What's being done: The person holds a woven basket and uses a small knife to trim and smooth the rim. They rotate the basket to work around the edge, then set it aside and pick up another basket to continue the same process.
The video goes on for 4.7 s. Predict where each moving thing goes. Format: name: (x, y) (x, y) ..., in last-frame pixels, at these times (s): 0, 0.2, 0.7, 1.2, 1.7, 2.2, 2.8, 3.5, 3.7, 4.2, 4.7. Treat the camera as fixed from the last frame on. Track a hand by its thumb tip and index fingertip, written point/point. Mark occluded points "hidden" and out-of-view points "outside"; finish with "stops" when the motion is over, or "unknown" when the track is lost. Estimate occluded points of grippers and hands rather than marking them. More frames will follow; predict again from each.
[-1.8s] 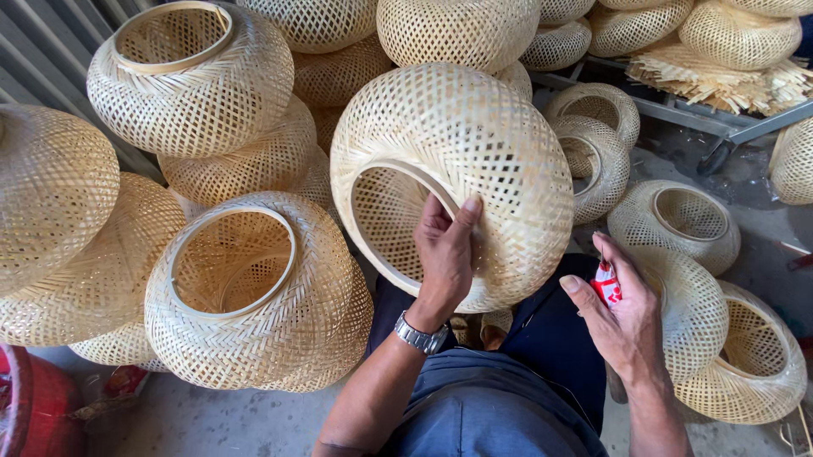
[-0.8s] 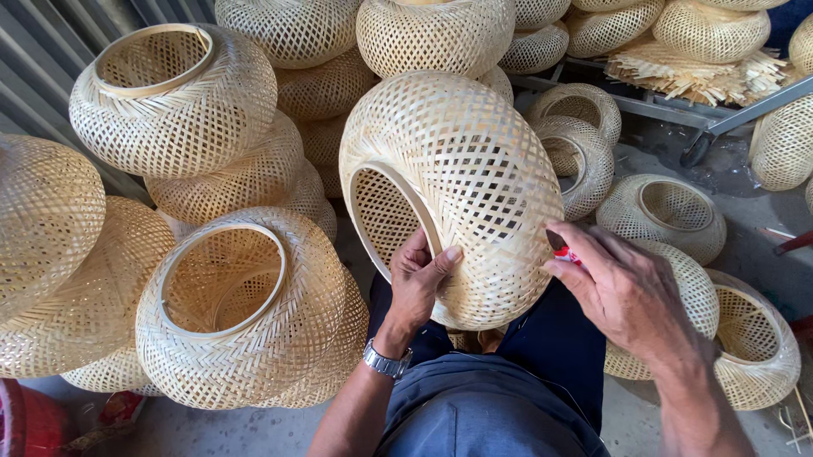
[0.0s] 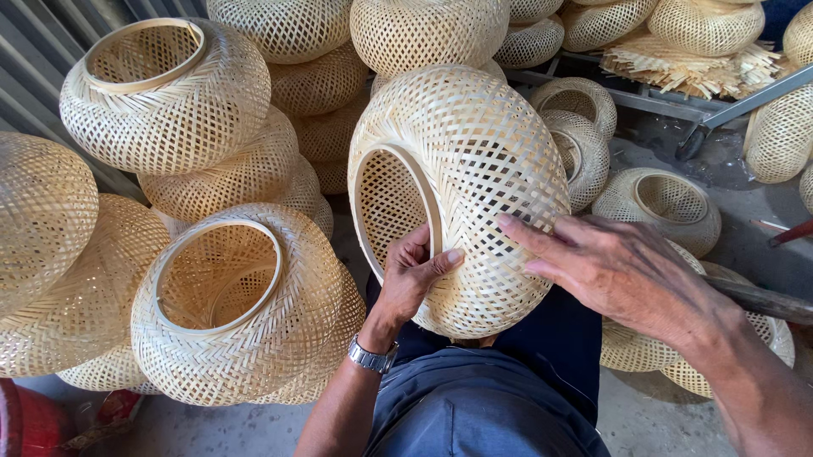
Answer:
woven bamboo basket: (459, 201) (462, 208) (459, 203) (441, 216) (468, 224) (464, 226) (460, 224) (462, 224) (470, 226) (467, 227) (445, 220)
knife with red-and-white wrap: (648, 275) (641, 272) (624, 221) (578, 237) (602, 272) (612, 295) (532, 295) (531, 295) (527, 301) (530, 300) (589, 276)
left hand: (459, 255)/(463, 227) (458, 254)/(464, 227) (483, 267)/(483, 247) (478, 320)/(484, 280) (417, 233)/(441, 214) (467, 224)/(471, 220) (471, 233)/(476, 226) (470, 237)/(474, 230) (477, 239)/(481, 235) (473, 239)/(477, 231) (474, 230)/(479, 225)
right hand: (531, 280)/(497, 222) (538, 272)/(505, 228) (586, 230)/(600, 186) (539, 256)/(563, 188) (563, 281)/(584, 229) (579, 298)/(576, 247) (499, 301)/(509, 229) (499, 302)/(508, 229) (494, 307)/(500, 239) (496, 307)/(510, 234) (552, 274)/(563, 223)

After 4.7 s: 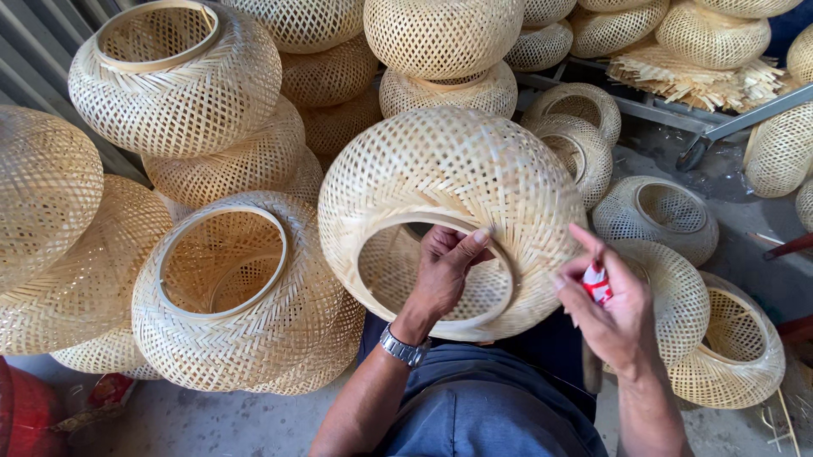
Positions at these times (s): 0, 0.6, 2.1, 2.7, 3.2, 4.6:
woven bamboo basket: (452, 222) (444, 208) (464, 220) (464, 222) (463, 220) (454, 217)
knife with red-and-white wrap: (596, 286) (590, 219) (539, 284) (529, 287) (530, 281) (518, 246)
left hand: (481, 233)/(486, 229) (519, 278)/(510, 274) (466, 219)/(473, 217) (463, 224)/(470, 219) (457, 221)/(464, 216) (468, 231)/(473, 225)
right hand: (559, 282)/(572, 232) (537, 234)/(589, 160) (504, 288)/(514, 225) (494, 291)/(505, 223) (496, 288)/(502, 221) (502, 229)/(522, 217)

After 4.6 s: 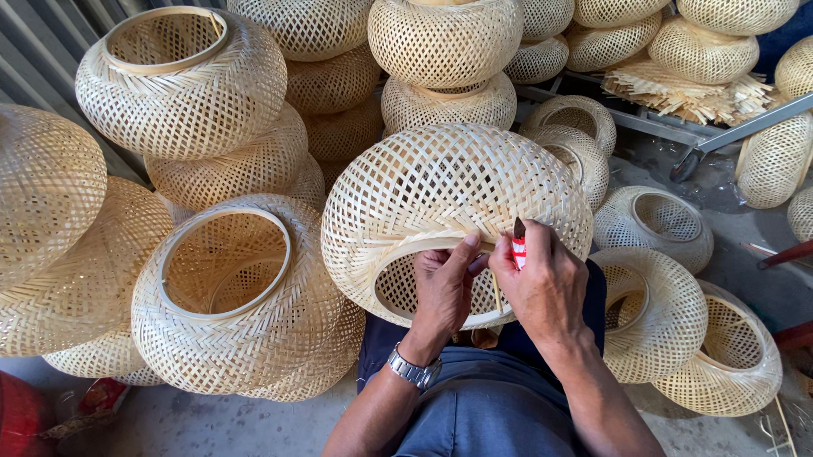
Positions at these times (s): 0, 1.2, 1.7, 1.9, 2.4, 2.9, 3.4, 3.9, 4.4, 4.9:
knife with red-and-white wrap: (520, 254) (526, 248) (523, 247) (518, 247) (524, 253) (519, 258) (514, 259) (617, 256) (549, 271) (554, 257)
left hand: (471, 239)/(475, 233) (466, 233)/(473, 226) (466, 235)/(474, 226) (467, 236)/(474, 229) (464, 232)/(471, 229) (470, 238)/(476, 231) (471, 238)/(477, 236) (454, 220)/(464, 220) (469, 236)/(480, 228) (480, 250)/(489, 246)
right hand: (504, 237)/(524, 225) (504, 233)/(521, 227) (502, 232)/(524, 227) (503, 234)/(521, 224) (506, 238)/(518, 227) (505, 239)/(518, 230) (505, 243)/(516, 237) (578, 238)/(609, 210) (510, 276)/(515, 222) (523, 239)/(540, 227)

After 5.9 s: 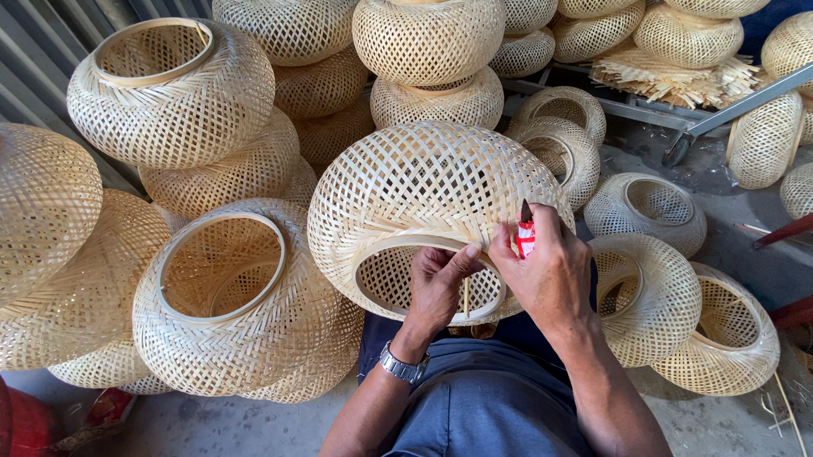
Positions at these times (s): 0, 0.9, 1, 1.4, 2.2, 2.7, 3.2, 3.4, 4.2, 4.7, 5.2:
woven bamboo basket: (440, 222) (466, 228) (468, 224) (439, 210) (429, 206) (434, 213) (449, 223) (462, 231) (439, 211) (441, 206) (444, 221)
knife with red-and-white wrap: (526, 239) (596, 211) (603, 212) (600, 254) (510, 273) (527, 262) (583, 219) (587, 233) (571, 248) (552, 245) (543, 246)
left hand: (472, 248)/(480, 242) (424, 239)/(442, 234) (404, 220)/(423, 227) (434, 202)/(449, 200) (445, 222)/(452, 225) (448, 230)/(458, 230) (468, 242)/(478, 236) (457, 245)/(456, 229) (461, 201)/(457, 192) (471, 204)/(466, 190) (468, 209)/(464, 197)
right hand: (501, 228)/(525, 210) (546, 221)/(572, 178) (553, 222)/(579, 181) (557, 251)/(588, 214) (479, 278)/(484, 225) (492, 263)/(501, 213) (535, 236)/(580, 169) (539, 251)/(570, 186) (546, 232)/(555, 222) (537, 240)/(543, 216) (533, 244)/(538, 221)

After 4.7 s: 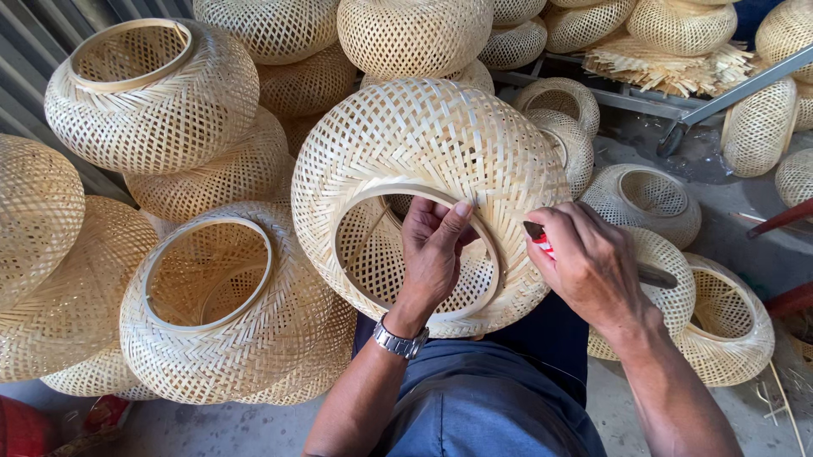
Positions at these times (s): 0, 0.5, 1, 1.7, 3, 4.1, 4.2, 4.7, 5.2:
woven bamboo basket: (432, 208) (436, 223) (429, 219) (427, 227) (429, 230) stops
knife with red-and-white wrap: (545, 245) (536, 247) (521, 265) (535, 240) (532, 263) (569, 255) (554, 261) (538, 268) (516, 298)
left hand: (463, 205)/(458, 191) (460, 210)/(456, 198) (453, 222)/(450, 209) (464, 230)/(439, 199) (449, 225)/(427, 195) (433, 225)/(427, 200) (439, 226)/(429, 200) (457, 243)/(430, 200) (460, 241)/(433, 203)
right hand: (530, 241)/(535, 216) (527, 244)/(531, 221) (509, 262)/(514, 240) (506, 233)/(520, 220) (497, 261)/(504, 243) (524, 255)/(532, 225) (512, 263)/(524, 228) (513, 277)/(532, 241) (503, 301)/(487, 240)

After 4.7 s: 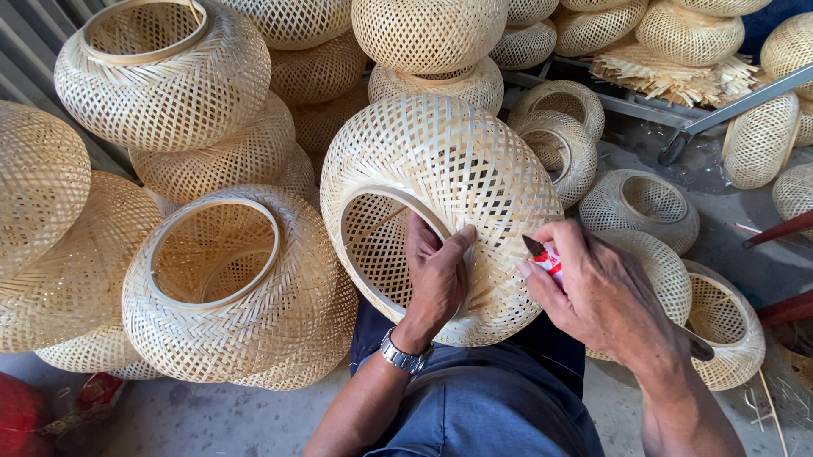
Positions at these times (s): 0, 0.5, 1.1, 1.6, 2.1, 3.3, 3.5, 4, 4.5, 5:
knife with red-and-white wrap: (549, 260) (524, 289) (529, 284) (549, 265) (568, 258) (554, 243) (549, 237) (537, 238) (528, 242) (585, 226)
left hand: (468, 232)/(443, 188) (470, 230)/(446, 191) (469, 229)/(446, 193) (472, 232)/(447, 195) (464, 231)/(441, 195) (476, 240)/(455, 201) (474, 232)/(463, 205) (480, 223)/(475, 200) (481, 223)/(476, 202) (466, 213)/(461, 192)
right hand: (523, 267)/(543, 233) (510, 292)/(499, 230) (508, 280)/(505, 226) (513, 266)/(525, 228) (523, 264)/(537, 230) (523, 247)/(540, 205) (514, 239)/(533, 195) (514, 237)/(522, 216) (517, 243)/(524, 228) (550, 217)/(566, 201)

